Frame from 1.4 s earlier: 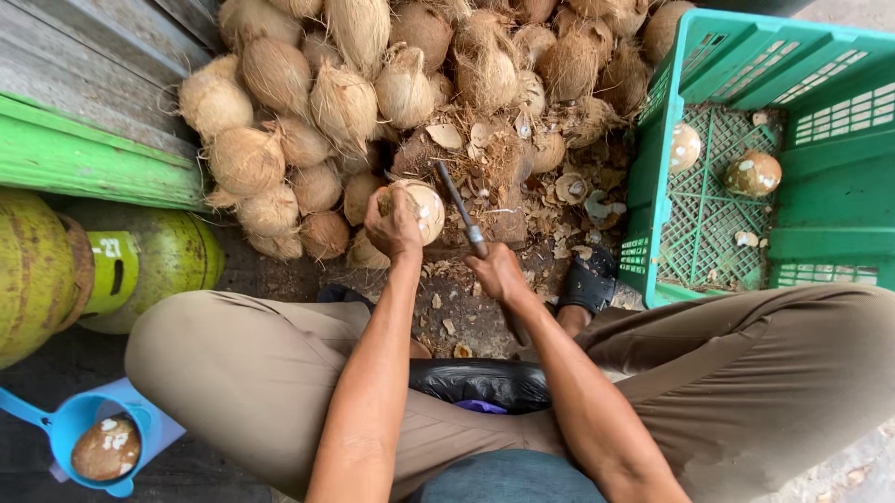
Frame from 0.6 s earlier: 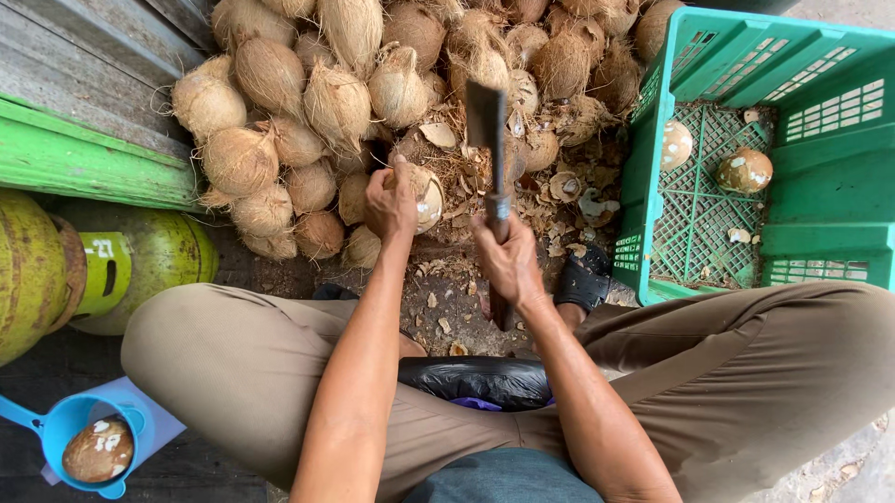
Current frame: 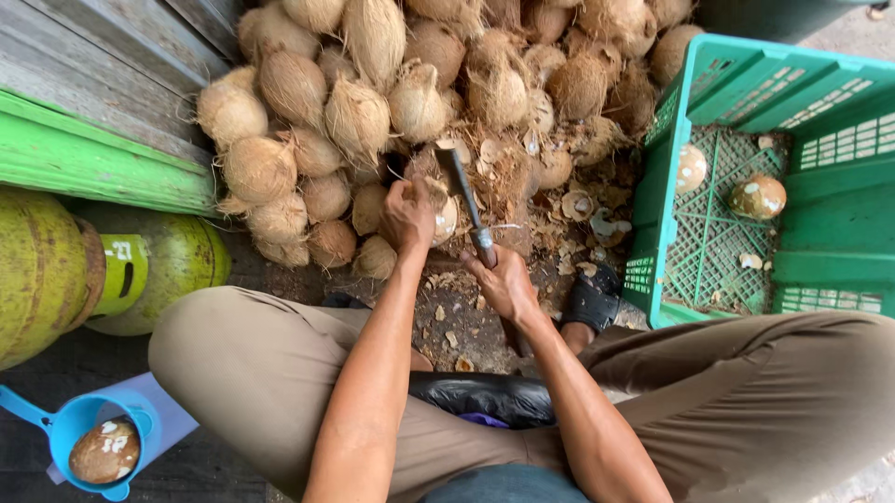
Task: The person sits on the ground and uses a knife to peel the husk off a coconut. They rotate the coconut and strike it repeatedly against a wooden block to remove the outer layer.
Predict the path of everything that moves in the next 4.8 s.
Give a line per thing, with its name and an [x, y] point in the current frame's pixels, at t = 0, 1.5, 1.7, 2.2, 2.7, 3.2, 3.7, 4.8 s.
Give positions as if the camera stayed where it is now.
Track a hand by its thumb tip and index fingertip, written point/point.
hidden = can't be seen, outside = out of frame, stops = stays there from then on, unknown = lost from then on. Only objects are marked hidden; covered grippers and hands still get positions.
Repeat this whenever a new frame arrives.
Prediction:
left hand: [413, 172]/[416, 192] [405, 185]/[407, 202] [406, 184]/[409, 201] [416, 188]/[416, 199] [400, 195]/[408, 204] [390, 195]/[389, 188] [419, 191]/[402, 185] [414, 185]/[395, 201]
right hand: [461, 252]/[482, 274] [473, 245]/[485, 267] [458, 257]/[470, 275] [471, 254]/[474, 276] [467, 270]/[476, 282] [467, 250]/[479, 270] [468, 254]/[472, 272] [468, 264]/[469, 277]

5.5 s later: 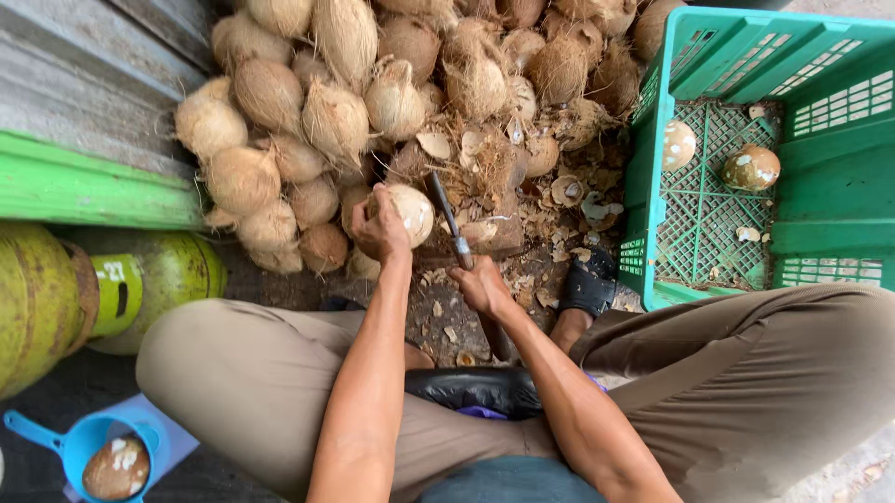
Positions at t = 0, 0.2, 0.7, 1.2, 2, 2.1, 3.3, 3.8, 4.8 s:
partly shelled pale coconut: [401, 217] [404, 221] [415, 214] [418, 211] [417, 216] [420, 204] [412, 217] stops
machete-like knife with wooden handle: [463, 251] [473, 249] [480, 237] [492, 230] [480, 240] [498, 210] [489, 227] [485, 234] [486, 235]
left hand: [379, 188]/[383, 204] [382, 183]/[369, 208] [407, 176]/[397, 186] [401, 172]/[401, 192] [406, 170]/[404, 191] [408, 176]/[404, 195] [386, 188]/[389, 204] [385, 189]/[388, 207] [432, 195]/[407, 182]
right hand: [447, 270]/[456, 286] [457, 269]/[465, 278] [463, 250]/[478, 266] [473, 242]/[485, 263] [463, 243]/[476, 261] [474, 231]/[481, 254] [469, 244]/[480, 263] [466, 247]/[469, 265] [468, 251]/[481, 265]

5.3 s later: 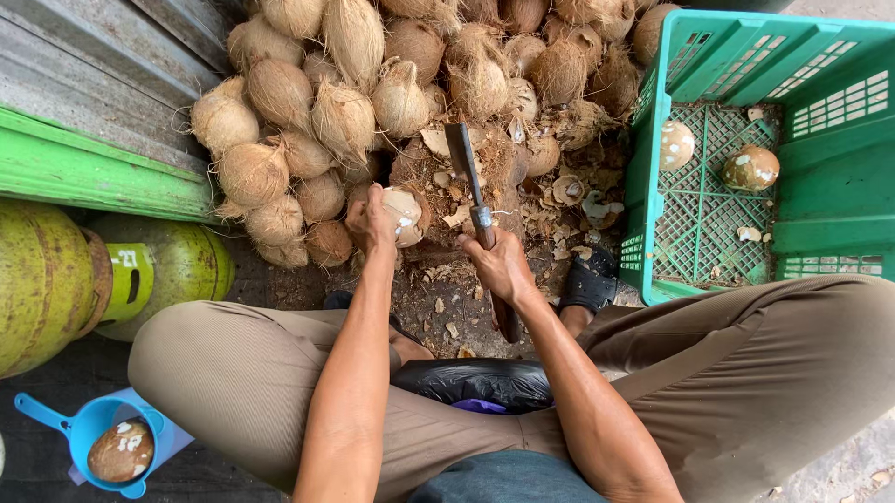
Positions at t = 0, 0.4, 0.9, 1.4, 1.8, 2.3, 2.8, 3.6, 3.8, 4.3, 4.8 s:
partly shelled pale coconut: [396, 217] [399, 209] [410, 208] [409, 209] [407, 213] [406, 208] [406, 210] [413, 211] stops
machete-like knife with wooden handle: [482, 225] [462, 239] [465, 241] [470, 236] [474, 232] [485, 232] [465, 242] [467, 244] [467, 246] [471, 233] [480, 227]
left hand: [375, 190]/[373, 213] [376, 180]/[377, 200] [393, 183]/[381, 194] [388, 193]/[384, 202] [382, 186]/[389, 198] [378, 183]/[374, 198] [384, 188]/[390, 202] [386, 179]/[396, 194] [386, 180]/[392, 195] [375, 174]/[385, 195] [392, 175]/[391, 194]
right hand: [463, 236]/[481, 254] [446, 252]/[463, 270] [461, 255]/[465, 268] [453, 238]/[465, 257] [460, 246]/[471, 258] [470, 245]/[472, 239] [462, 262]/[475, 268] [458, 249]/[473, 263] [461, 248]/[473, 262] [455, 245]/[468, 265] [465, 241]/[468, 256]

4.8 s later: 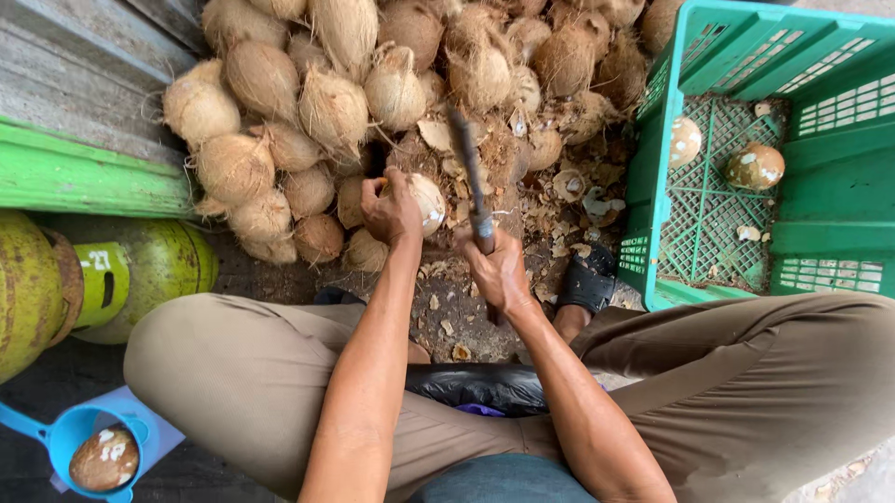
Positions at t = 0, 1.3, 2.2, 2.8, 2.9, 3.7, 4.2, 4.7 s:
machete-like knife with wooden handle: [482, 228] [476, 235] [470, 244] [492, 218] [470, 240] [471, 233] [468, 237] [471, 242]
left hand: [391, 171]/[390, 189] [398, 174]/[398, 189] [384, 170]/[394, 189] [390, 162]/[399, 180] [390, 159]/[401, 176] [427, 173]/[399, 169] [387, 168]/[389, 187] [391, 166]/[394, 185]
right hand: [467, 242]/[469, 258] [460, 242]/[473, 263] [456, 246]/[467, 264] [470, 229]/[482, 253] [461, 248]/[464, 266] [450, 249]/[463, 258] [451, 251]/[467, 270] [449, 259]/[461, 275]

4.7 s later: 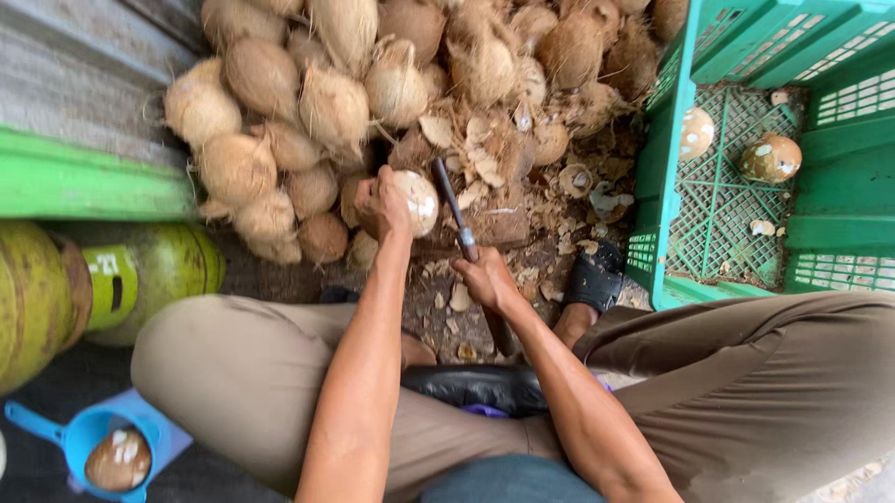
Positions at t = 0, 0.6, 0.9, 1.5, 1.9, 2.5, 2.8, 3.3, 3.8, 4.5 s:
left hand: [386, 170]/[390, 188] [373, 166]/[373, 184] [376, 170]/[380, 189] [383, 163]/[390, 186] [382, 162]/[391, 185] [387, 162]/[391, 184] [395, 162]/[362, 170] [392, 171]/[392, 176] [404, 173]/[398, 177] [412, 176]/[391, 173]
right hand: [448, 261]/[460, 277] [457, 246]/[466, 261] [447, 257]/[454, 270] [459, 252]/[464, 266] [451, 254]/[459, 266] [456, 260]/[460, 272] [448, 258]/[458, 272] [446, 243]/[470, 262] [453, 257]/[455, 269] [458, 260]/[464, 272]

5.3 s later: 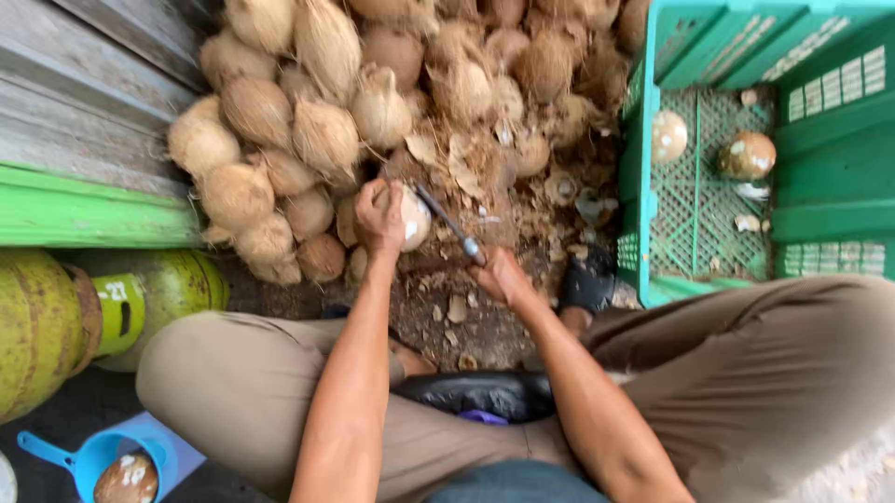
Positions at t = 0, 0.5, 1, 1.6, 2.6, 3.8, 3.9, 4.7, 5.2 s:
machete-like knife with wooden handle: [473, 251] [467, 251] [465, 257] [473, 245] [466, 244] [459, 240] [466, 233] [461, 242] [464, 246]
left hand: [400, 180]/[389, 183] [403, 188]/[390, 190] [399, 182]/[384, 184] [435, 216]/[388, 180] [387, 183]/[394, 194] [388, 190]/[396, 199] stops
right hand: [469, 265]/[472, 262] [451, 273]/[461, 290] [450, 275]/[461, 291] [457, 259]/[468, 268] [454, 265]/[466, 279] [448, 256]/[465, 271] [454, 254]/[471, 270] [459, 263]/[466, 275] [447, 262]/[460, 278]

